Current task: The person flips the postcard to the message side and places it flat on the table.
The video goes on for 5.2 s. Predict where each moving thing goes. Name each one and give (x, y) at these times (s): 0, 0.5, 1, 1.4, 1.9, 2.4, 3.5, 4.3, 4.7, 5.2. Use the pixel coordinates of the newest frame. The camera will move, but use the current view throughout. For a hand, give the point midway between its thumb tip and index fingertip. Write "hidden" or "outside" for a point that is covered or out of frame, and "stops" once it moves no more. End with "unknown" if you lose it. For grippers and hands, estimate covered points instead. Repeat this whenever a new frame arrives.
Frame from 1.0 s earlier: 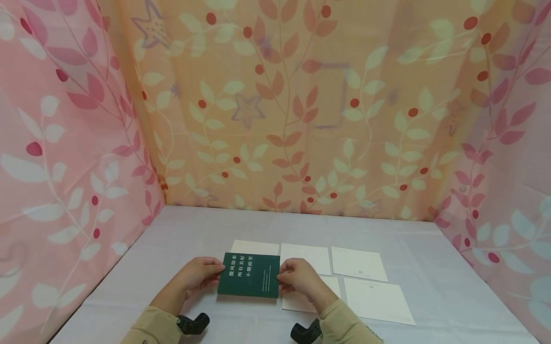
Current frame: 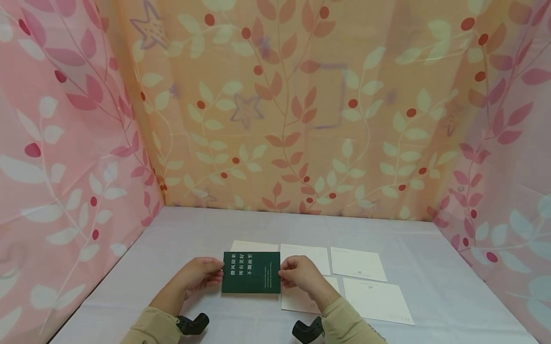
green postcard with white back: (251, 272) (251, 272) (251, 273) (249, 272) (250, 272) (251, 272) (250, 275) (250, 280) (247, 283) (246, 288)
left hand: (223, 268) (221, 265) (221, 266) (221, 266) (221, 270) (222, 271) (223, 273) (222, 279) (220, 281) (218, 285)
right hand: (277, 275) (277, 277) (277, 278) (277, 276) (276, 277) (277, 275) (279, 275) (278, 278) (276, 283) (275, 287)

